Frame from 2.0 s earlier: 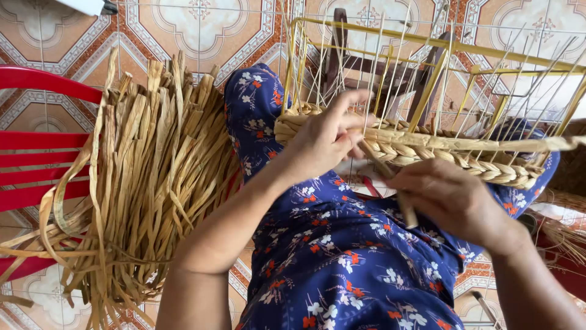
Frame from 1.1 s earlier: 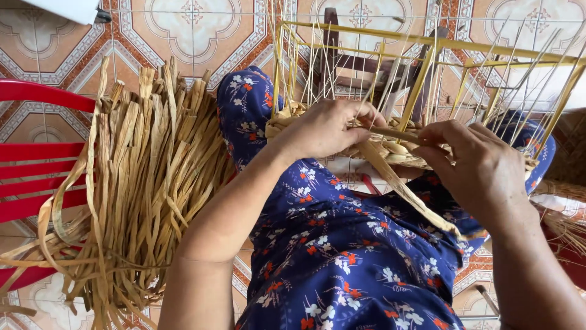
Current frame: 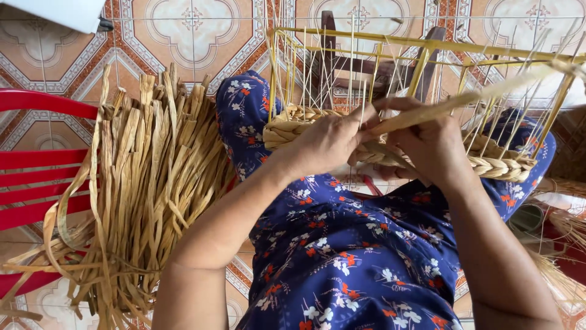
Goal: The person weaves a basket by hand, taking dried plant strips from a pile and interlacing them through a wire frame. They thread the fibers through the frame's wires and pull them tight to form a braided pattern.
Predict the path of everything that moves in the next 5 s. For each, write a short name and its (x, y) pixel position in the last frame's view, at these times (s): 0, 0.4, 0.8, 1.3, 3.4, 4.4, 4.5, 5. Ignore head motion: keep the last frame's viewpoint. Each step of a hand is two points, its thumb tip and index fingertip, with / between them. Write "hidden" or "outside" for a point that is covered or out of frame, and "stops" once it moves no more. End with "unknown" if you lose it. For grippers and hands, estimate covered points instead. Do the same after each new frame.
yellow wire-frame basket with braided base: (412, 105) (412, 107) (411, 106) (412, 108) (399, 107) (415, 102) (413, 103) (410, 104)
long dried plant strip: (458, 101) (495, 160) (429, 165) (453, 180) (447, 184) (447, 184) (447, 184) (403, 157)
short dried plant strip: (394, 154) (398, 166) (398, 166) (412, 126) hidden hidden hidden hidden
long dried plant strip: hidden hidden hidden hidden (94, 101) (490, 175) (532, 183) (514, 191)
left hand: (362, 134)/(372, 111) (377, 135)/(378, 138) (385, 117)/(389, 113) (392, 147)/(392, 137) (91, 113)/(85, 109) (393, 142)/(397, 133) (386, 133)/(390, 127) (390, 125)/(391, 118)
right hand: (394, 127)/(382, 107) (444, 145)/(438, 137) (441, 174)/(447, 165) (416, 127)/(425, 115) (475, 142)/(476, 123) (531, 193)/(533, 181) (493, 179)/(497, 167) (408, 137)/(413, 131)

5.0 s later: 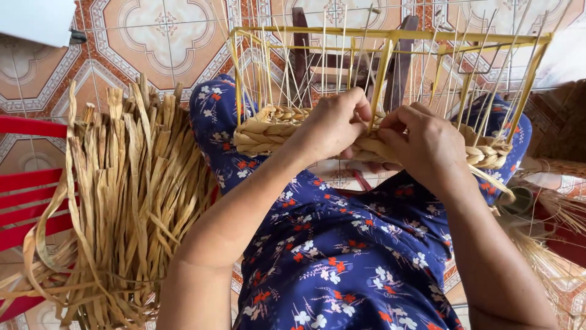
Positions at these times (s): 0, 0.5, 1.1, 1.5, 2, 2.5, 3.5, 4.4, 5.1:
long dried plant strip: (385, 151) (407, 164) (407, 166) (465, 113) (468, 123) (443, 137) (411, 151) (439, 171) (448, 161)
long dried plant strip: (490, 180) (513, 191) (519, 195) (478, 188) (434, 181) (447, 180) (476, 77) (458, 158) hidden
left hand: (365, 122)/(365, 115) (362, 116)/(365, 110) (377, 151)/(393, 130) (380, 139)/(380, 131) (378, 138)/(379, 134) (395, 129)/(400, 127) (400, 145)/(399, 137) (407, 129)/(411, 136) (424, 143)/(424, 144)
right hand: (383, 132)/(388, 126) (380, 130)/(378, 123) (418, 177)/(425, 173) (411, 147)/(405, 137) (482, 102)/(471, 114) (452, 149)/(459, 130) (420, 119)/(421, 115) (458, 158)/(469, 154) (469, 175)/(476, 168)

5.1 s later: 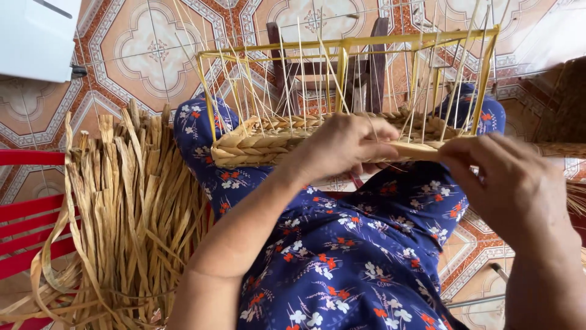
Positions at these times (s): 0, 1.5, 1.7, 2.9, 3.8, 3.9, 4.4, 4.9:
yellow wire-frame basket with braided base: (348, 101) (343, 100) (342, 100) (338, 102) (335, 101) stops
long dried plant strip: (421, 151) (427, 146) (428, 146) (446, 149) (447, 143) (461, 147) (436, 145) (455, 164)
long dried plant strip: hidden (431, 173) (436, 170) (426, 158) (429, 179) (475, 157) (497, 95) (453, 136)
left hand: (394, 137)/(395, 137) (389, 126)/(378, 115) (404, 139)/(396, 125) (408, 130)/(410, 128) (408, 149)/(408, 133) (425, 156)/(421, 144) (396, 129)/(396, 113) (417, 132)/(423, 132)
right hand: (440, 163)/(446, 155) (444, 170)/(460, 159) (435, 181)/(445, 167) (465, 149)/(465, 135) (450, 197)/(457, 183) (484, 171)/(494, 159) (434, 113)/(428, 97) (474, 132)/(475, 114)

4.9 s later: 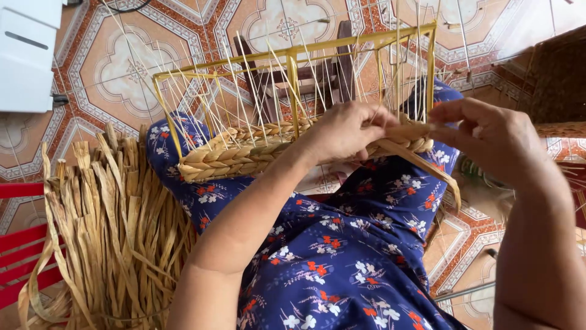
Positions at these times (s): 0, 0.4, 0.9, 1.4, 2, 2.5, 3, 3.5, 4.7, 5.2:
yellow wire-frame basket with braided base: (300, 108) (299, 106) (297, 110) (299, 109) (298, 112) (299, 112) (295, 113) (292, 115) (293, 113) (289, 111)
long dried plant strip: (421, 165) (421, 165) (470, 92) (453, 77) (448, 134) (464, 134) (420, 143) (416, 151) (438, 148) (420, 77)
long dried plant strip: (421, 131) (431, 137) (414, 139) (427, 154) (427, 154) (429, 156) (431, 109) (453, 106) (444, 133) (430, 131)
left hand: (386, 131)/(392, 130) (369, 121)/(369, 112) (402, 133)/(395, 131) (387, 124)/(388, 120) (401, 129)/(405, 123) (407, 126)/(394, 85) (410, 131)/(402, 128) (399, 118)/(394, 112) (414, 132)/(414, 92) (414, 118)/(406, 117)
right hand: (438, 126)/(437, 108) (443, 139)/(456, 131) (427, 139)/(431, 129) (461, 96)/(446, 101) (456, 134)/(455, 119) (438, 173)/(439, 155) (434, 126)/(443, 117) (447, 108)/(440, 108) (445, 168)/(447, 157) (426, 104)/(417, 98)

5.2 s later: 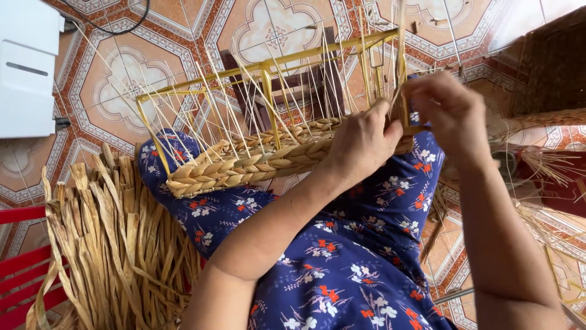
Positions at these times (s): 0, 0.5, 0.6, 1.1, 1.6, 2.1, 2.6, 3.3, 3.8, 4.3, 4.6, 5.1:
yellow wire-frame basket with braided base: (277, 119) (279, 120) (280, 116) (275, 118) (276, 119) (274, 123) (285, 91) (325, 168) (313, 182) (304, 179) (302, 178) (288, 168)
long dried plant strip: (403, 78) (402, 58) (416, 62) (455, 117) (433, 93) (443, 80) (376, 136) (264, 231) (316, 310) (290, 321) (286, 313) (276, 304)
long dried plant strip: (419, 130) (436, 135) (436, 135) (436, 135) (451, 132) (444, 89) (410, 142) (347, 239) (258, 261) (216, 185) (243, 189) (219, 244)
left hand: (402, 118)/(394, 118) (397, 116)/(393, 122) (395, 109)/(394, 116) (381, 97)/(383, 93) (398, 128)/(401, 114) (416, 117)/(406, 111) (356, 38)/(350, 29) (228, 245)/(215, 229) (224, 244)/(217, 247) (221, 227)/(216, 219) (229, 230)/(228, 216) (218, 221)/(234, 214)
right hand: (413, 103)/(403, 98) (416, 101)/(409, 93) (436, 104)/(433, 99) (506, 111)/(504, 109) (469, 128)/(458, 123) (424, 108)/(418, 102) (457, 99)/(449, 83) (413, 165)/(416, 134) (269, 232)/(256, 220) (247, 240)/(247, 237) (240, 250)/(223, 228) (245, 229)/(240, 223)

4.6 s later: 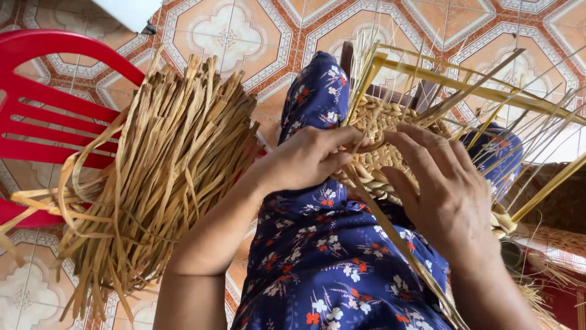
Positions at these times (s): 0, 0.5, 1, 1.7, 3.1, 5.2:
yellow wire-frame basket with braided base: (440, 147) (430, 132) (428, 131) (430, 132) (430, 132) (450, 139)
long dried plant strip: (398, 243) (391, 231) (389, 224) (384, 221) (345, 150) (404, 208)
long dried plant strip: (430, 115) (380, 149) hidden hidden hidden hidden
left hand: (354, 152)/(360, 141) (355, 138)/(364, 142) (350, 133)/(354, 132) (302, 112)/(309, 103) (327, 187)/(322, 186) (356, 147)/(355, 133)
right hand: (381, 168)/(391, 137) (408, 149)/(399, 144) (366, 128)/(365, 123) (397, 215)/(392, 194) (383, 157)/(372, 141) unknown

